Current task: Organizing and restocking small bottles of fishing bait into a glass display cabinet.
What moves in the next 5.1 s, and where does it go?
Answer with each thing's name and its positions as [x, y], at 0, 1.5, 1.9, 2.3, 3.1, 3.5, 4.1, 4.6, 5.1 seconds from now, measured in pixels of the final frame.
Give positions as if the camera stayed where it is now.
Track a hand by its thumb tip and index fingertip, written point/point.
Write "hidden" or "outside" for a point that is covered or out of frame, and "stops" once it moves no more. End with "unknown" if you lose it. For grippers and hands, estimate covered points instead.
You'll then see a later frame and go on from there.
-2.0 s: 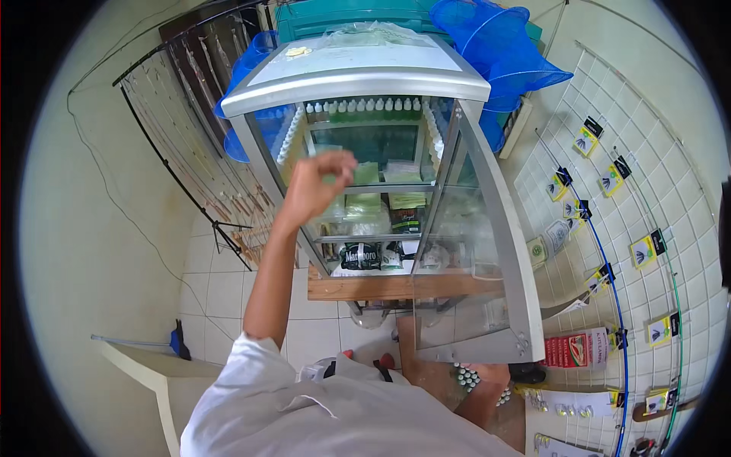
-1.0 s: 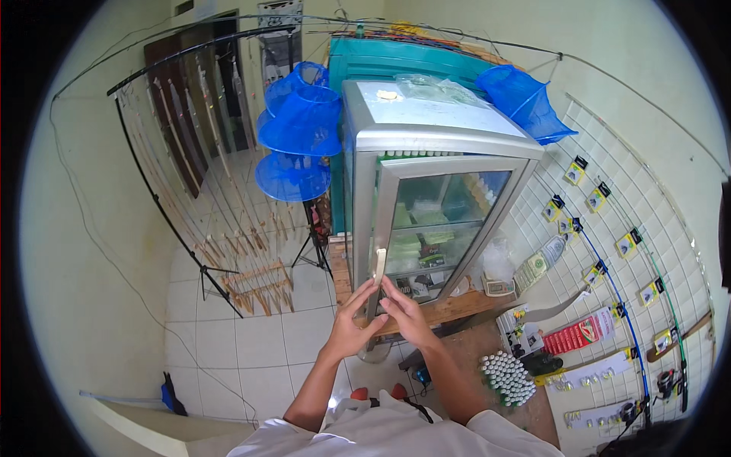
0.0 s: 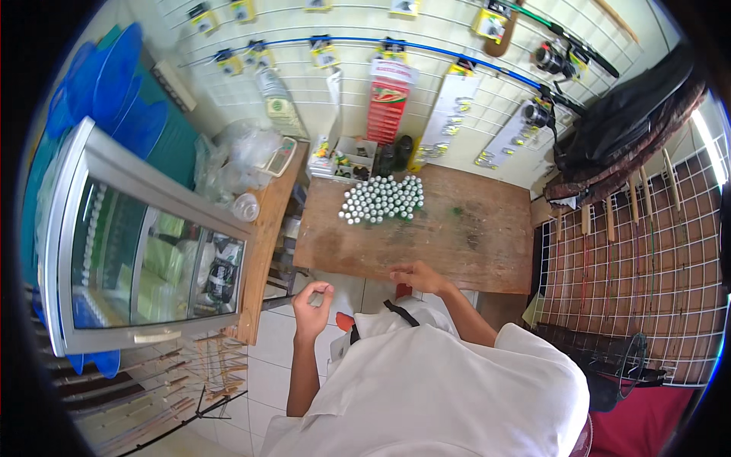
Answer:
glass cabinet door with silver frame: [154, 263] [154, 263] [154, 263] [154, 263] [154, 263] [156, 250] [157, 256] [213, 180] [233, 155]
small green bait bottle with white cap: hidden [405, 231] [407, 237] [405, 240] [295, 290] [250, 357] [210, 367] [158, 299] [105, 266]
left hand: [329, 287]/[326, 287] [399, 244]/[399, 231] [408, 248]/[402, 237] [409, 249]/[408, 240] [306, 296]/[295, 288] [261, 356]/[248, 354] [221, 365]/[209, 362] [168, 301]/[150, 297] [113, 263]/[107, 272]
right hand: [393, 277]/[390, 269] [405, 233]/[406, 226] [411, 234]/[409, 234] [409, 235]/[400, 234] [288, 278]/[275, 272] [186, 326]/[171, 314] [211, 336]/[190, 320] [312, 246]/[305, 233] [332, 187]/[327, 185]

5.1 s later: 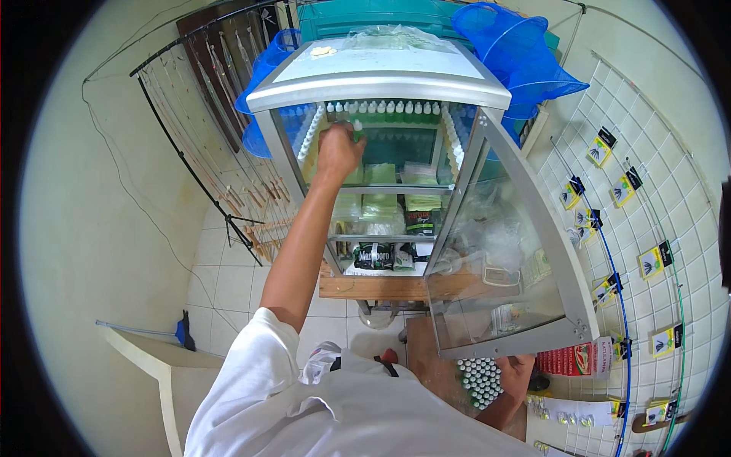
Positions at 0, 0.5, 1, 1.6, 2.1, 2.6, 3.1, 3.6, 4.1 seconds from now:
glass cabinet door with silver frame: [503, 251] [498, 251] [494, 250] [498, 251] [496, 251] [479, 258] [445, 230] [401, 200] [376, 200]
left hand: [364, 142]/[352, 134] [345, 127]/[338, 124] [335, 126]/[336, 124] [337, 121]/[335, 118] [347, 127]/[335, 122] [353, 222]/[359, 229] [317, 340]/[341, 334] [320, 288]/[327, 264] [351, 329]/[362, 332]
right hand: [497, 356]/[498, 351] [494, 359]/[495, 350] [495, 359]/[496, 348] [494, 358]/[495, 348] [493, 360]/[493, 354] [462, 373]/[462, 354] [387, 362]/[383, 331] [324, 278]/[336, 247] [374, 357]/[381, 346]

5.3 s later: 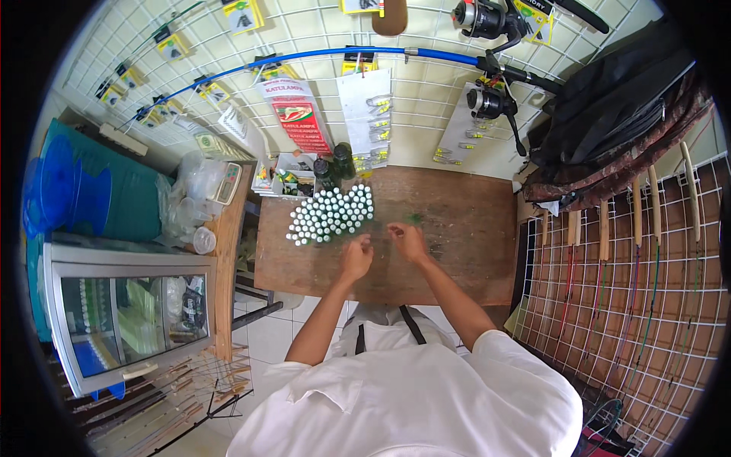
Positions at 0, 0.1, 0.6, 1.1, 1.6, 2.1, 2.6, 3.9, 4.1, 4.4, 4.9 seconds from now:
glass cabinet door with silver frame: [135, 320] [135, 320] [135, 320] [135, 320] [135, 320] [135, 320] [135, 320] [153, 239] [163, 213] [162, 207] [123, 245]
small green bait bottle with white cap: hidden hidden hidden [380, 228] [374, 254] [323, 273] [238, 333] [232, 376] [229, 366] [221, 363] [196, 368]
left hand: [372, 248]/[368, 238] [374, 241]/[369, 230] [374, 239]/[370, 231] [378, 249]/[378, 243] [374, 264]/[371, 250] [329, 284]/[324, 271] [248, 339]/[237, 332] [238, 377]/[228, 374] [237, 370]/[226, 365] [230, 366]/[218, 361] [204, 371]/[192, 367]
right hand: [390, 233]/[389, 226] [387, 227]/[385, 220] [374, 227]/[372, 220] [378, 231]/[379, 223] [377, 255]/[374, 244] [325, 277]/[319, 270] [232, 314]/[220, 303] [228, 282]/[219, 273] [234, 243]/[226, 228] [230, 229]/[227, 214] [183, 376]/[170, 367]

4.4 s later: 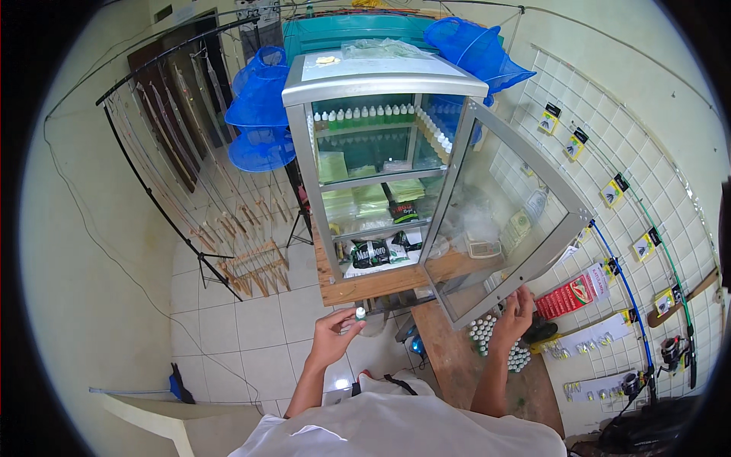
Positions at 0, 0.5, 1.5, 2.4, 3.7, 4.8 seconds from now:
small green bait bottle with white cap: [360, 315] [361, 296] hidden hidden hidden hidden
left hand: [363, 326]/[360, 310] [363, 307]/[358, 290] [317, 202]/[306, 193] [315, 204]/[302, 203] stops
right hand: [515, 295]/[520, 286] [379, 297]/[379, 275] [323, 114]/[324, 93] [325, 106]/[320, 93] [326, 114]/[326, 102] [331, 130]/[326, 105]

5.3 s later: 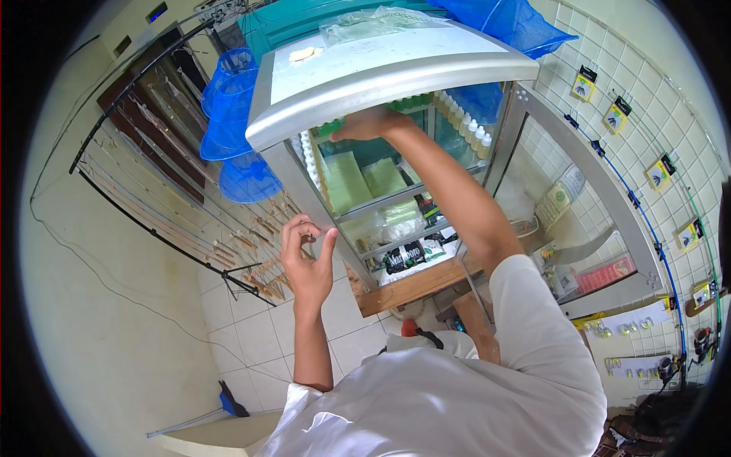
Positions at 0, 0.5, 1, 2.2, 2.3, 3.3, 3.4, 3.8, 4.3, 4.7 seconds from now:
glass cabinet door with silver frame: [565, 211] [565, 211] [546, 215] [399, 184] [400, 184] [389, 195] stops
left hand: [332, 231]/[319, 233] [371, 294]/[367, 285] [457, 328]/[457, 322] [372, 298]/[363, 276] [369, 295]/[359, 272] [452, 371]/[458, 358] [475, 374]/[480, 359] [502, 384]/[508, 372] [545, 367]/[549, 355] [540, 357]/[543, 346]
right hand: [335, 144]/[332, 108] [427, 294]/[426, 273] [585, 323]/[583, 298] [367, 295]/[366, 260] [364, 293]/[364, 258] [489, 361]/[486, 354] [504, 365]/[501, 358] [526, 379]/[525, 372] [548, 361]/[554, 352] [544, 350]/[548, 342]

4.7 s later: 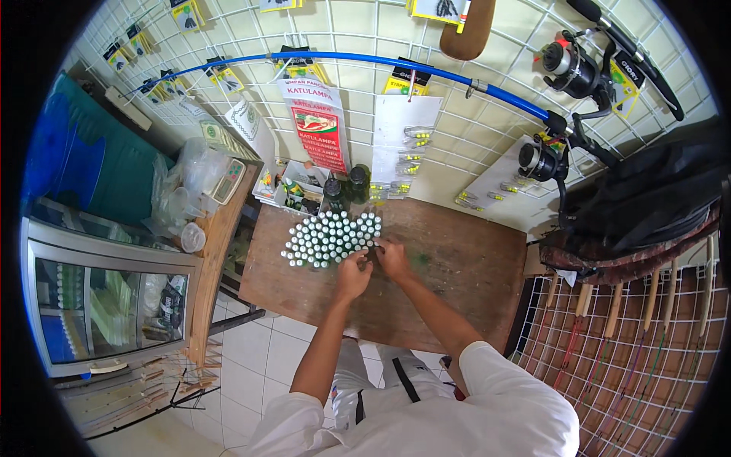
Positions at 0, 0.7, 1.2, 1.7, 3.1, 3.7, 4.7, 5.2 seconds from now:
glass cabinet door with silver frame: [114, 306] [114, 306] [114, 306] [114, 306] [107, 278] [126, 264] [148, 202] [148, 202]
small green bait bottle with white cap: hidden hidden hidden [319, 268] [203, 409] [206, 401] [206, 398] [172, 380]
left hand: [370, 264]/[365, 251] [329, 264]/[326, 255] [318, 277]/[314, 269] [313, 299]/[300, 286] [209, 408]/[201, 404] [212, 400]/[203, 395] [213, 399]/[203, 394] [180, 380]/[170, 375]
right hand: [377, 250]/[373, 238] [338, 252]/[334, 245] [332, 254]/[327, 246] [318, 269]/[321, 263] [132, 356]/[125, 339] [195, 330]/[188, 319] [236, 298]/[241, 297] [172, 386]/[164, 377]

